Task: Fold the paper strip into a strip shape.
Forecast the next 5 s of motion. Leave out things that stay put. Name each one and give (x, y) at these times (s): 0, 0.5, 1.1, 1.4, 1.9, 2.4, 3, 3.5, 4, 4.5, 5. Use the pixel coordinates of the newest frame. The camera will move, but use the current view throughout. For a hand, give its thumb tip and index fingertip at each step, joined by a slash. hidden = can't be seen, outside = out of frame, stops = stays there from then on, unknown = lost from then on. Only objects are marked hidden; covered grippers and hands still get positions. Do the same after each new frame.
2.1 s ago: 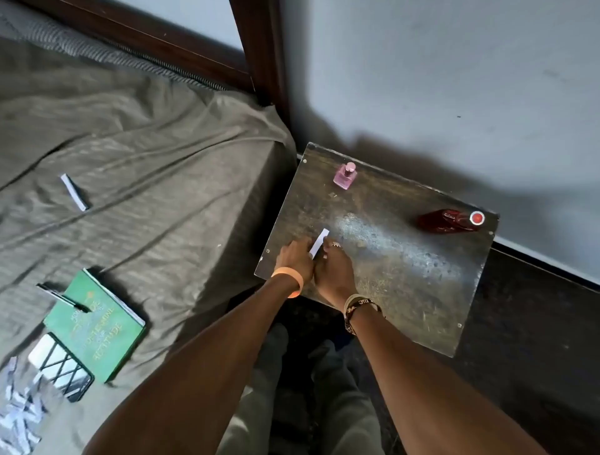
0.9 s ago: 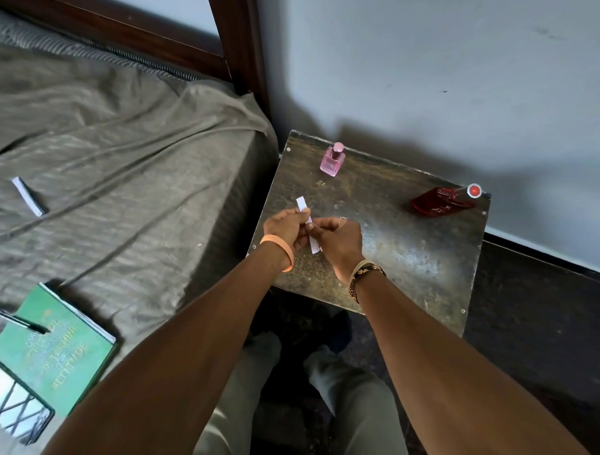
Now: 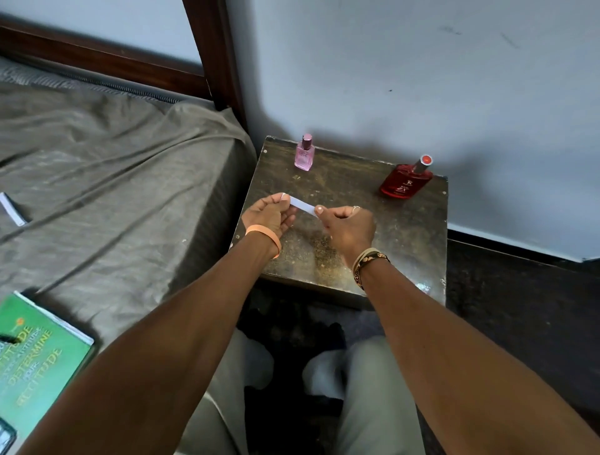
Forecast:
white paper strip: (302, 205) (306, 237) (326, 297) (304, 292) (293, 272) (276, 267) (293, 263) (306, 259) (290, 260) (281, 259) (291, 262)
left hand: (290, 200)/(288, 197) (287, 220)/(283, 215) (304, 271)/(303, 275) (285, 264)/(282, 269) (277, 252)/(275, 257) (270, 250)/(275, 255) (279, 266)/(282, 253) (258, 241)/(266, 244) (297, 286)/(303, 256) (265, 252)/(275, 251) (268, 255)/(261, 244)
right hand: (315, 206)/(322, 217) (317, 228)/(337, 259) (301, 240)/(293, 262) (299, 253)/(294, 270) (296, 273)/(299, 285) (267, 308)/(272, 295) (293, 263)/(291, 265) (309, 267)/(304, 256) (306, 273)/(305, 273) (305, 277)/(304, 262) (307, 280)/(310, 262)

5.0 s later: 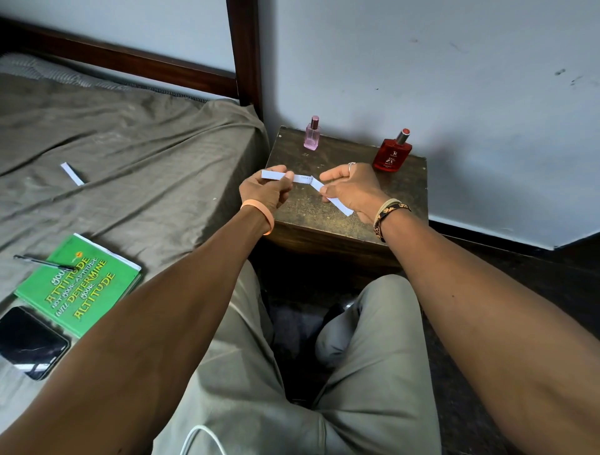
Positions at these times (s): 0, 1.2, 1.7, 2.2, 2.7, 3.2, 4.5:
white paper strip: (309, 182) (335, 172) (313, 172) (316, 178) (326, 185) (312, 181) (338, 187)
left hand: (292, 176)/(286, 172) (331, 188)/(323, 183) (283, 153)/(291, 169) (299, 164)/(281, 157) (304, 167)/(311, 159) (274, 163)/(269, 154) (341, 210)/(329, 202)
right hand: (321, 195)/(323, 182) (323, 177)/(327, 178) (327, 170)/(327, 177) (327, 184)/(320, 183) (326, 192)/(322, 185) (321, 198)/(318, 187) (318, 186)/(319, 186)

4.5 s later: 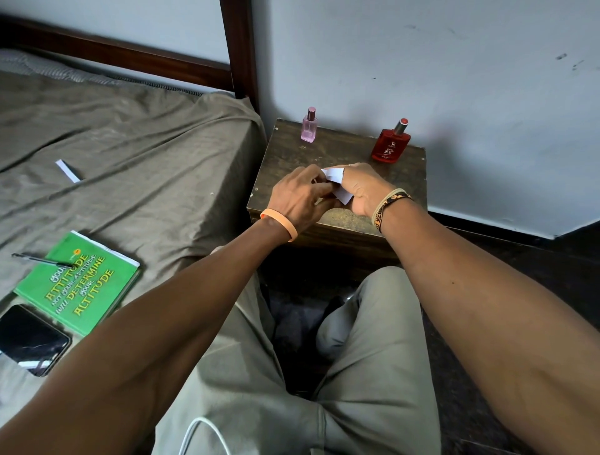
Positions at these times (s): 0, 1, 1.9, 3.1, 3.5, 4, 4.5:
white paper strip: (335, 178) (331, 166) (313, 172) (311, 175) (319, 189) (317, 190) (311, 195)
left hand: (338, 202)/(326, 195) (326, 182)/(332, 175) (312, 172)/(309, 174) (309, 159)/(306, 167) (302, 170)/(310, 158) (310, 180)/(308, 172) (310, 181)/(307, 179)
right hand: (315, 178)/(316, 178) (326, 172)/(318, 168) (320, 178)/(319, 165) (313, 163)/(307, 181) (310, 182)/(310, 183) (311, 185)/(316, 191) (312, 185)/(314, 189)

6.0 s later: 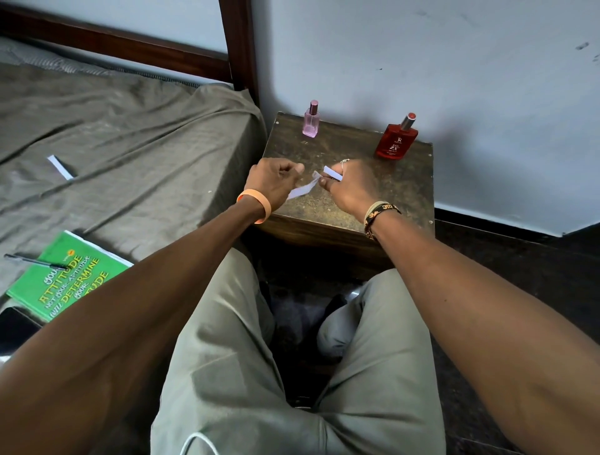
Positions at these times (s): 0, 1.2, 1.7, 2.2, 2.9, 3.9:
white paper strip: (333, 174) (306, 164) (303, 165) (319, 160) (408, 181) (382, 209)
white paper strip: (304, 189) (295, 168) (287, 170) (288, 168) stops
left hand: (301, 168)/(300, 176) (294, 166)/(289, 159) (282, 164)/(283, 160) (308, 142)/(309, 146) (429, 153)/(424, 152) (384, 200)/(385, 190)
right hand: (321, 179)/(332, 194) (290, 168)/(298, 169) (283, 169)/(293, 171) (321, 154)/(308, 149) (423, 170)/(428, 167) (383, 207)/(390, 203)

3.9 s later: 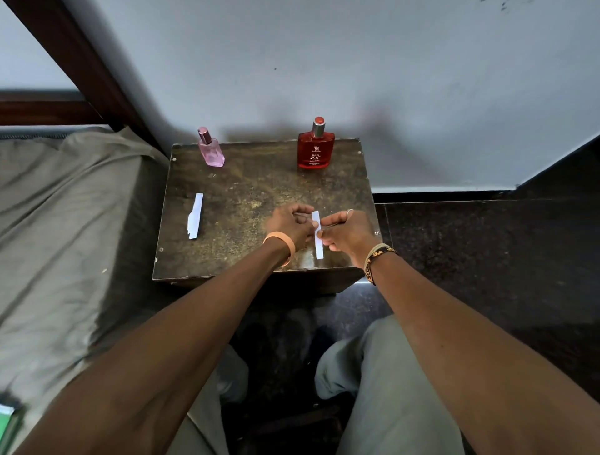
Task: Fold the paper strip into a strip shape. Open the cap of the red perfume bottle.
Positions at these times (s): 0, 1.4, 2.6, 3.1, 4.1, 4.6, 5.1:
white paper strip: (318, 235) (289, 217) stops
red perfume bottle: (315, 149) (315, 149) (315, 150) (339, 195) (347, 212) stops
left hand: (315, 227)/(313, 215) (280, 220)/(281, 214) (300, 150)/(302, 136) (323, 194)/(327, 177) (356, 208)/(359, 186) (351, 211)/(359, 198) (351, 213)/(361, 203)
right hand: (316, 236)/(323, 228) (303, 229)/(303, 220) (315, 154)/(321, 140) (338, 201)/(347, 184) (338, 222)/(343, 207) (342, 219)/(345, 215) (343, 222)/(347, 217)

